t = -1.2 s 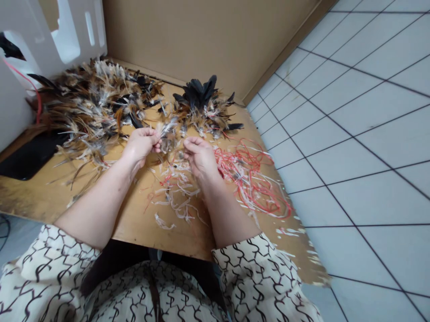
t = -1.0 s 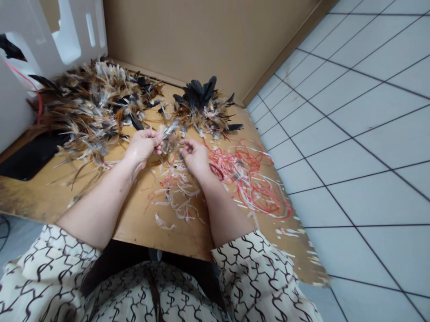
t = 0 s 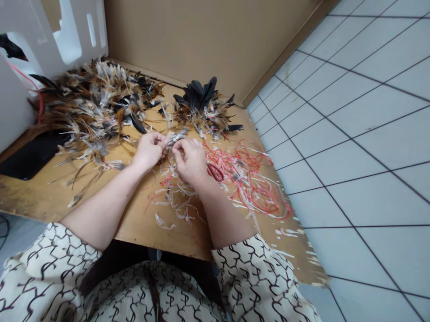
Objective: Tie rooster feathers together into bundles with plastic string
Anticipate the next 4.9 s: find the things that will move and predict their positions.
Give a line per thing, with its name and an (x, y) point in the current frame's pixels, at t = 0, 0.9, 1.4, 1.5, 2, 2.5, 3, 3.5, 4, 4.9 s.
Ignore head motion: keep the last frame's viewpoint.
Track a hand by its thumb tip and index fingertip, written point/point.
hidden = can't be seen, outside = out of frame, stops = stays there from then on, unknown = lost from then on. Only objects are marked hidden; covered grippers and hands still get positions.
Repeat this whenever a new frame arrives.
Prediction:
left hand: (167, 142)/(167, 143) (163, 136)/(161, 138) (165, 141)/(165, 143) (166, 142)/(166, 144) (163, 138)/(163, 140) (171, 140)/(171, 142) (177, 146)/(173, 146) (175, 150)/(175, 149) (169, 141)/(166, 142) (170, 142)/(167, 143)
right hand: (174, 149)/(171, 152) (180, 147)/(183, 147) (177, 134)/(178, 147) (175, 134)/(178, 148) (176, 140)/(182, 146) (168, 143)/(173, 147) (170, 143)/(176, 144) (173, 140)/(179, 144) (177, 158)/(173, 160) (175, 155)/(178, 156)

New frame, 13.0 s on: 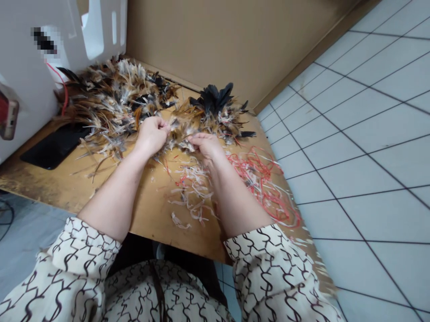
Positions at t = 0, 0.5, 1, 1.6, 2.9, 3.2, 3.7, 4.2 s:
small bunch of brown and grey feathers: (173, 124) (183, 128) (195, 142) (198, 148) stops
left hand: (169, 128)/(167, 132) (177, 133)/(178, 138) (189, 145)/(191, 150) (192, 151)/(193, 150) (197, 152)/(197, 152) (197, 151)/(198, 153) (196, 154)/(195, 154) (197, 150)/(196, 151)
right hand: (184, 137)/(193, 142) (188, 138)/(200, 144) (189, 146)/(196, 154) (189, 148)/(193, 151) (194, 149)/(195, 150) (194, 149)/(197, 150) (192, 150)/(197, 150) (188, 152)/(191, 155)

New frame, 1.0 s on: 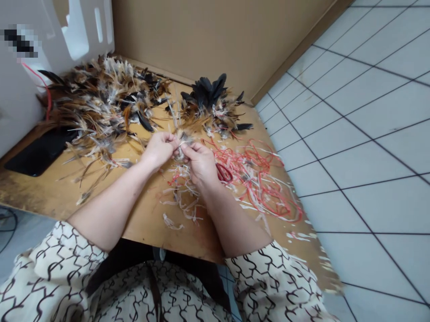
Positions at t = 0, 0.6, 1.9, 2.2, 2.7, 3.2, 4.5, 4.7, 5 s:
small bunch of brown and grey feathers: (184, 139) (187, 144) stops
left hand: (179, 142)/(179, 146) (181, 148)/(181, 147) (187, 148)/(186, 149) (186, 148)/(186, 149) (185, 150)/(184, 151) (186, 146)/(184, 148) (187, 152)/(187, 151) (186, 152)/(187, 152) (188, 153)/(187, 155)
right hand: (178, 143)/(186, 150) (179, 145)/(183, 148) (183, 145)/(185, 147) (183, 146)/(187, 146) (182, 147)/(187, 147) (175, 149)/(180, 153) (186, 147)/(192, 152) stops

